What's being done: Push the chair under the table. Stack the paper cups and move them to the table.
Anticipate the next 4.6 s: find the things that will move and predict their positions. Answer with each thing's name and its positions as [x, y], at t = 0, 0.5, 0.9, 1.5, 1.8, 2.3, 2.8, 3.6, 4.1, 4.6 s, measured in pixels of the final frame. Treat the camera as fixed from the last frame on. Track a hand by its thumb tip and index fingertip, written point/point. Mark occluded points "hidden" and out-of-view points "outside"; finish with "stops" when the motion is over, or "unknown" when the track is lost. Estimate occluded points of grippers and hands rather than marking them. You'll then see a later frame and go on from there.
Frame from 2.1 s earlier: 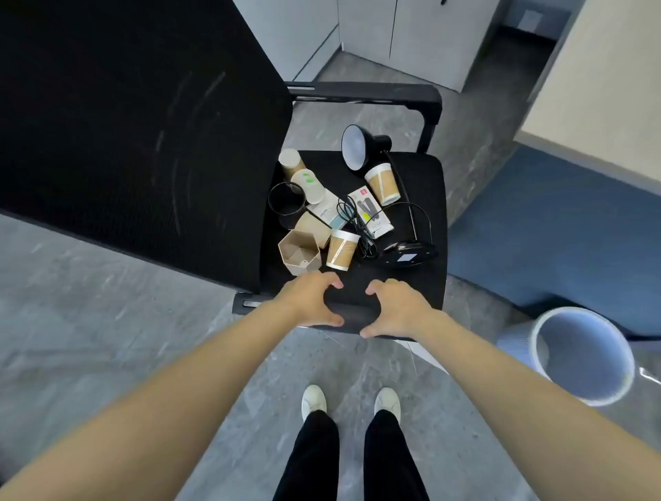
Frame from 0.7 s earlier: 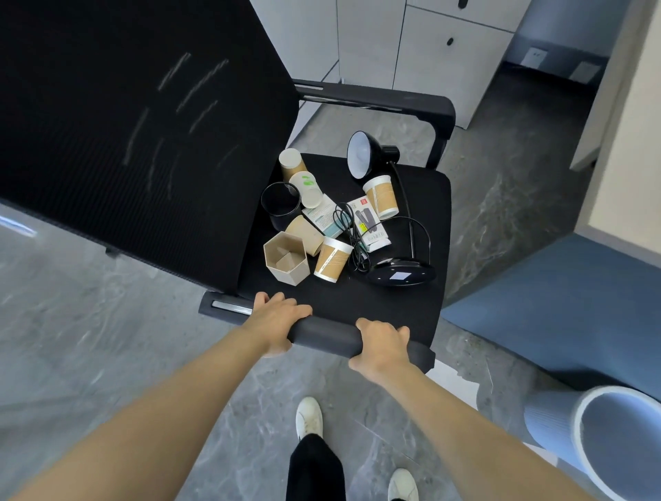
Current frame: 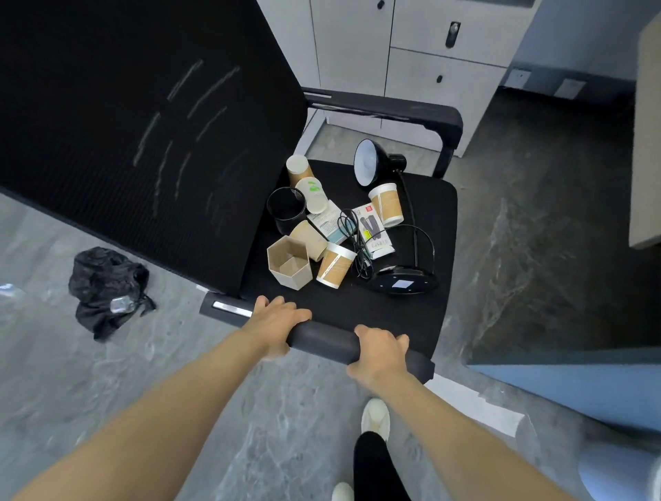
black office chair: [297, 227] [300, 154] [298, 113] [308, 88] [315, 78] [330, 61] [338, 53] [335, 70] stops
brown and white paper cup: [336, 265] [336, 265] [336, 265] [336, 265] [336, 265] [336, 265] [336, 265] [357, 101] [357, 123] [383, 84]
plain beige paper cup: [310, 240] [310, 240] [310, 240] [310, 240] [310, 240] [310, 240] [310, 240] [310, 240] [345, 124] [362, 75]
left hand: [279, 333]/[305, 324] [278, 244]/[303, 239] [282, 201]/[303, 194] [292, 165]/[313, 162] [297, 150]/[317, 147] [311, 126]/[329, 123] [317, 112]/[337, 110] [337, 61]/[333, 58] [339, 72]/[343, 73] [355, 8]/[360, 3]
right hand: [356, 357]/[356, 343] [345, 268]/[346, 254] [340, 220]/[340, 207] [342, 185]/[346, 172] [348, 170]/[350, 160] [361, 144]/[360, 133] [366, 129]/[366, 119] [355, 81]/[370, 88] [351, 96]/[377, 95] [369, 64]/[393, 55]

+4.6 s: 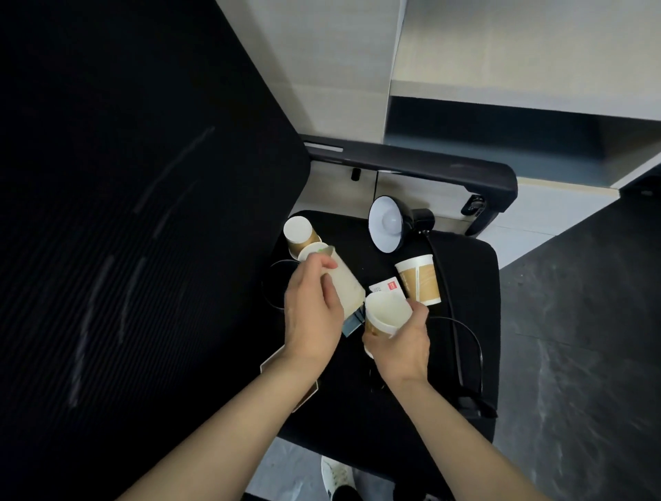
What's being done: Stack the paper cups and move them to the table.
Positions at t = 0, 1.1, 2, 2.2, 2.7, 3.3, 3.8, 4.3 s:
brown and white paper cup: [385, 320] [391, 305] [384, 301] [385, 303] [378, 292] [368, 278] [371, 258] [375, 275]
plain beige paper cup: [343, 283] [384, 288] [377, 286] [379, 290] hidden hidden hidden [371, 275]
white paper cup with green print: [313, 251] [313, 251] [336, 282] [346, 246] [366, 273] [344, 258] [345, 242] [370, 261]
brown and white paper cup: [419, 280] [419, 280] [419, 280] [419, 280] [419, 280] [405, 282] [378, 276] [378, 283]
left hand: [326, 275]/[335, 265] [378, 276]/[383, 272] [342, 261]/[334, 250] [346, 236]/[342, 240] [389, 283]/[382, 280] [363, 262]/[355, 264] [360, 245]/[356, 252] [311, 249]/[322, 218]
right hand: [362, 331]/[400, 300] [370, 308]/[390, 279] [365, 302]/[389, 275] [367, 304]/[392, 278] [360, 294]/[379, 262] [394, 285]/[427, 275] [358, 289]/[377, 252] [361, 282]/[386, 253]

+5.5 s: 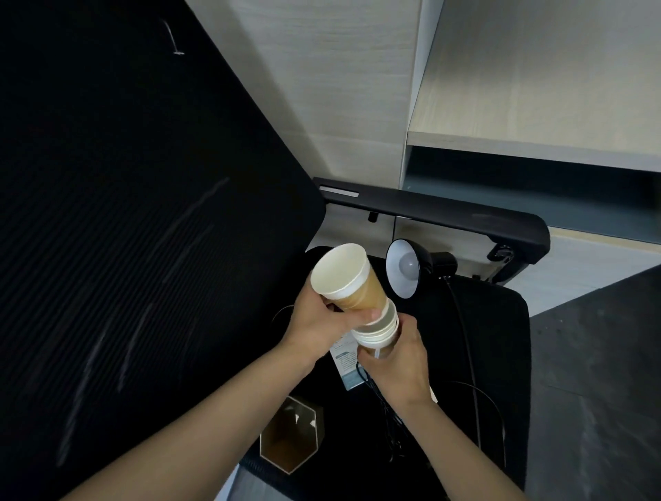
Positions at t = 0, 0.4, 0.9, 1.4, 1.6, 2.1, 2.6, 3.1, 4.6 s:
brown and white paper cup: [377, 335] [383, 348] [385, 358] [402, 367] [429, 381] outside hidden hidden outside
plain beige paper cup: hidden hidden [383, 343] [397, 345] [417, 346] [654, 379] outside outside outside
white paper cup with green print: [376, 322] [382, 337] [383, 349] [401, 357] [428, 369] outside hidden hidden outside
brown and white paper cup: [379, 345] [385, 354] [387, 365] [401, 371] [422, 380] outside hidden hidden outside
brown and white paper cup: [350, 283] [376, 314] [381, 326] [398, 328] [425, 331] outside hidden hidden outside
black mesh pen holder: [284, 320] [284, 320] [297, 332] [305, 330] [327, 324] [607, 367] hidden outside outside
left hand: [379, 315]/[346, 271] [387, 342]/[355, 286] [309, 355]/[302, 330] [307, 333]/[308, 334] [326, 324]/[329, 325] [541, 350]/[528, 353] outside outside outside
right hand: [356, 350]/[385, 318] [359, 351]/[391, 314] [363, 362]/[396, 329] [373, 362]/[411, 329] [387, 362]/[432, 330] [590, 398]/outside outside outside outside

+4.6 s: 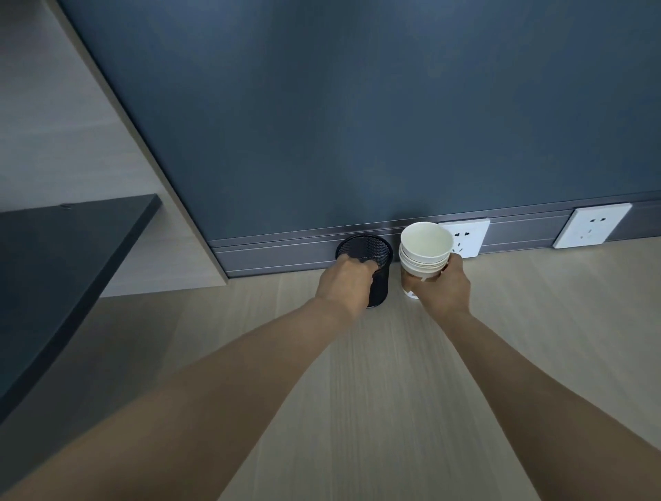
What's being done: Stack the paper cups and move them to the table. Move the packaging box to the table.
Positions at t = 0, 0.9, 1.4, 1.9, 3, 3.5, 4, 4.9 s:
white stapler box: outside outside outside outside outside outside outside [375, 446]
white and teal box: outside outside outside outside outside outside outside [345, 439]
left hand: [363, 276]/[368, 267] outside unknown
right hand: [401, 275]/[433, 259] outside outside outside outside outside outside [392, 416]/[380, 458]

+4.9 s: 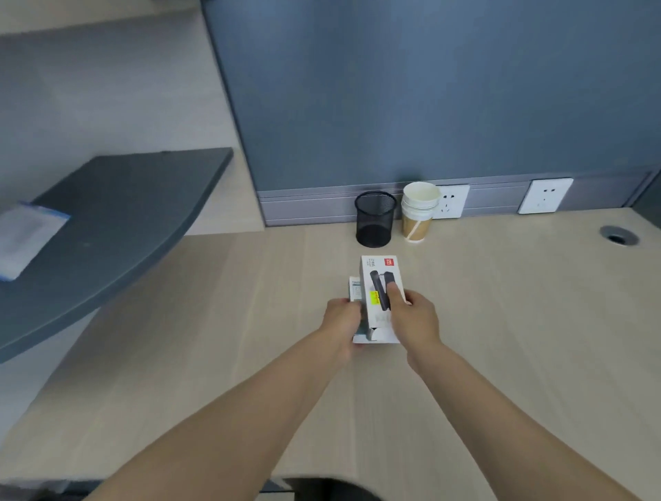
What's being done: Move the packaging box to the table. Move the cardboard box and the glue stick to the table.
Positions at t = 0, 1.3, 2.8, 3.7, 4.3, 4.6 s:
white stapler box: [382, 294] [398, 249] hidden hidden hidden [399, 249]
white and teal box: [359, 310] [386, 268] stops
left hand: [364, 310]/[378, 307] [360, 247]/[374, 258] outside outside outside outside
right hand: [393, 282]/[385, 304] [420, 232]/[423, 239] outside outside outside outside

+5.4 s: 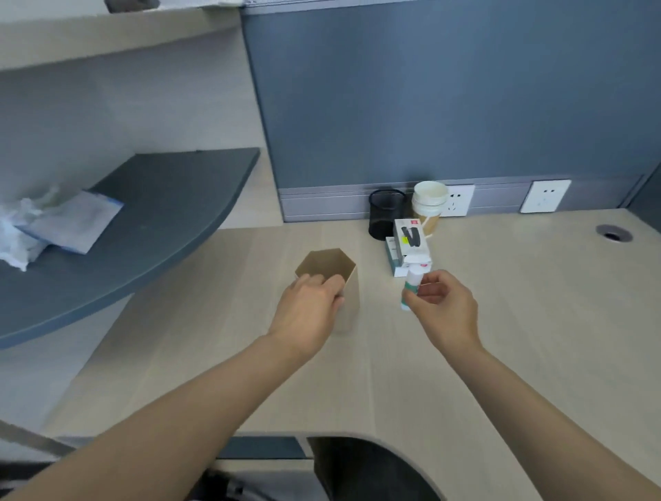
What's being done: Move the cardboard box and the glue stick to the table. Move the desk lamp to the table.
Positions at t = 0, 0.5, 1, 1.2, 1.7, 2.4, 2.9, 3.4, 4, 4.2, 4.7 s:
hexagonal cardboard box: [330, 284] [356, 234] [349, 215] [348, 210] [350, 208] [351, 212] [351, 212] [351, 212] hidden hidden hidden
white and green glue stick: [412, 286] [448, 229] [431, 232] [428, 230] [427, 230] [425, 230] [425, 230] hidden hidden hidden hidden
left hand: [339, 288]/[336, 292] [368, 230]/[365, 234] [358, 211]/[357, 215] [358, 207]/[357, 210] [362, 208]/[361, 203] [358, 254]/[359, 234] [257, 367]/[259, 340] outside outside outside outside
right hand: [404, 291]/[412, 285] [443, 233]/[450, 229] [427, 236]/[433, 233] [420, 231]/[428, 232] [421, 237]/[433, 232] [415, 256]/[419, 249] [294, 360]/[300, 345] outside outside outside outside

